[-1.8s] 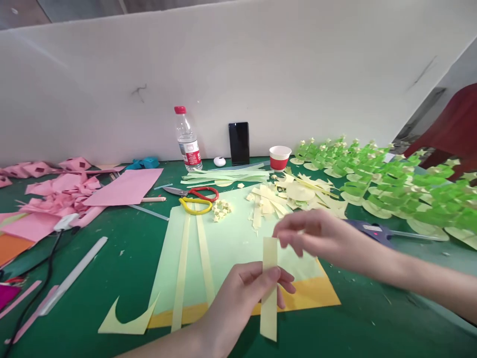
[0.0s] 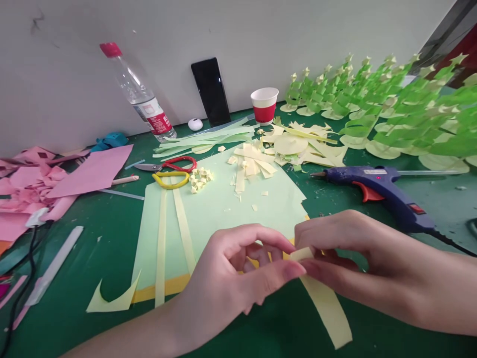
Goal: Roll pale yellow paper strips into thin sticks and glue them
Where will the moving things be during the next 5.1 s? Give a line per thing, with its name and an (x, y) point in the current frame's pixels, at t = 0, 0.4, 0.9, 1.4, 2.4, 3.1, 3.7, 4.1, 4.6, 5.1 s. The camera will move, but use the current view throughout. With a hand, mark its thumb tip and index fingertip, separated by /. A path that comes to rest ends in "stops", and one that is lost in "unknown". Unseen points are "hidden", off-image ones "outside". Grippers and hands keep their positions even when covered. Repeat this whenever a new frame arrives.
pale yellow paper strip: (322, 295) (321, 289) (313, 280) (312, 278) (299, 278) (298, 290) (294, 315) (287, 315) (284, 322) (279, 309)
left hand: (306, 266)/(295, 264) (296, 259)/(320, 269) (293, 255)/(307, 269) (289, 253)/(303, 270) (289, 252)/(296, 266) (297, 260)/(310, 277) (321, 303)/(287, 289) (315, 297)/(314, 303) (327, 330)/(297, 305) (307, 271)/(321, 304)
right hand: (289, 257)/(343, 296) (296, 256)/(338, 285) (290, 253)/(324, 284) (288, 253)/(339, 279) (299, 264)/(314, 290) (307, 262)/(315, 294) (311, 276)/(309, 295) (305, 276)/(303, 294) (297, 278)/(306, 306) (301, 263)/(301, 287)

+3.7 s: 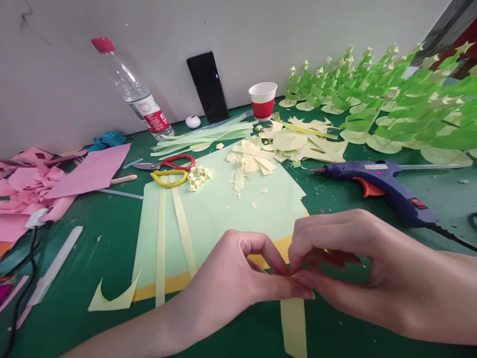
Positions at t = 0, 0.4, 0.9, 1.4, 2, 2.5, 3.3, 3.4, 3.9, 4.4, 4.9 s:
pale yellow paper strip: (293, 313) (286, 313) (283, 320) (277, 308) (286, 311) (290, 321) (301, 310) (302, 306) (304, 302) (292, 265) (282, 252)
left hand: (320, 301)/(286, 286) (314, 294)/(313, 301) (326, 328)/(296, 303) (305, 269)/(320, 303) (308, 263)/(314, 296) (330, 312)/(310, 304) (316, 288)/(319, 309) (317, 291)/(321, 305) (334, 302)/(317, 283) (308, 264)/(290, 250) (300, 252)/(274, 256)
right hand: (310, 274)/(308, 294) (304, 273)/(302, 291) (296, 275)/(306, 304) (300, 261)/(300, 285) (295, 246)/(305, 272) (291, 263)/(313, 284) (302, 262)/(313, 285) (298, 256)/(307, 279) (295, 260)/(307, 278) (287, 251)/(312, 285) (298, 257)/(321, 294)

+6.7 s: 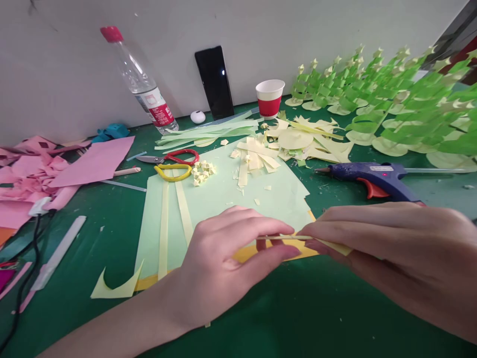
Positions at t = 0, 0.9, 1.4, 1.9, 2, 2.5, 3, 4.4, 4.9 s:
pale yellow paper strip: (302, 239) (304, 255) (300, 251) (298, 247) (297, 246) (282, 209) (290, 197) (297, 229) (302, 228)
left hand: (293, 248)/(299, 247) (290, 257)/(304, 271) (287, 248)/(291, 267) (286, 239)/(281, 286) (286, 239)/(277, 288) (257, 188)/(281, 235) (258, 208)/(265, 218) (277, 245)/(295, 244) (290, 229)/(297, 252)
right hand: (324, 235)/(325, 267) (325, 254)/(315, 275) (342, 260)/(316, 275) unknown

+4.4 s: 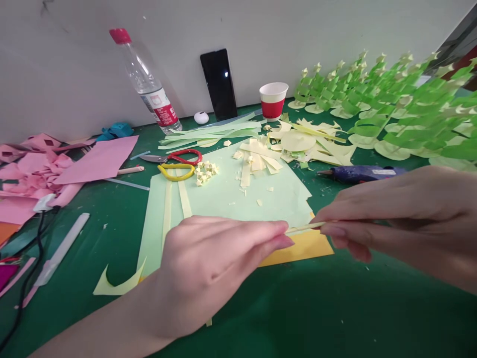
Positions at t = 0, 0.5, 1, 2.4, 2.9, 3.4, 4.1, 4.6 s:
pale yellow paper strip: (301, 229) (307, 227) (287, 202) (293, 199) (295, 202) (291, 205) (306, 234) (305, 228)
left hand: (281, 244)/(300, 243) (294, 228)/(302, 250) (251, 180)/(252, 218) (257, 211)/(263, 223) (254, 208)/(258, 235) (259, 199)/(268, 194) (281, 244)/(307, 265) (286, 226)/(296, 274)
right hand: (324, 219)/(343, 256) (394, 289)/(316, 238) (354, 189)/(321, 208) (326, 201)/(332, 229) (328, 197)/(328, 225) (335, 195)/(331, 231) (329, 229)/(342, 264) unknown

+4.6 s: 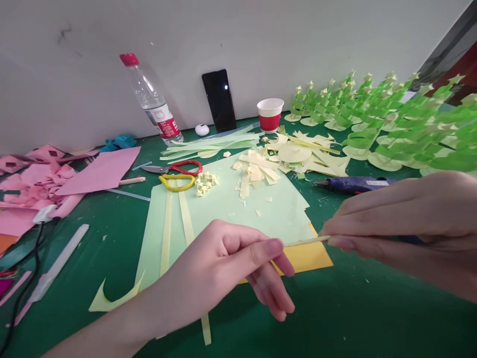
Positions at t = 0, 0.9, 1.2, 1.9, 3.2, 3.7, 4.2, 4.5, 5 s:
pale yellow paper strip: (301, 243) (278, 270) (275, 270) (290, 253) (292, 251) (286, 243) (283, 240) (287, 179) (303, 132)
blue hot glue gun: (365, 185) (365, 185) (365, 185) (365, 185) (384, 198) (419, 170) (407, 185) (364, 189) (363, 181)
left hand: (283, 240)/(294, 288) (304, 276)/(311, 291) (287, 267)/(295, 286) (295, 259)/(307, 261) (292, 261)/(296, 267) (285, 252)/(289, 263) (283, 248)/(288, 260) (283, 187)/(291, 193) (303, 124)/(301, 126)

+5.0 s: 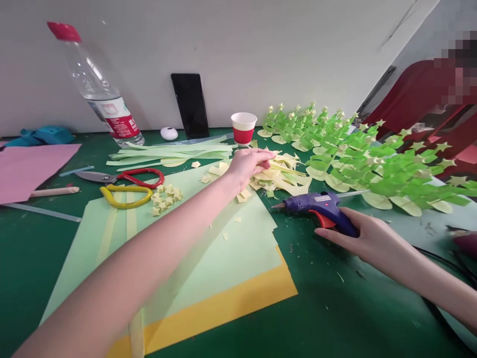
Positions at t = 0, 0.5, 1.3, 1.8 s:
blue hot glue gun: (324, 209) (361, 210) (414, 185) (417, 190)
left hand: (273, 146)/(272, 147) (278, 158)/(274, 157) (282, 167)/(279, 164) (287, 153)/(284, 153)
right hand: (312, 227)/(329, 231) (346, 240)/(370, 238) (406, 193)/(398, 213) (404, 205)/(404, 226)

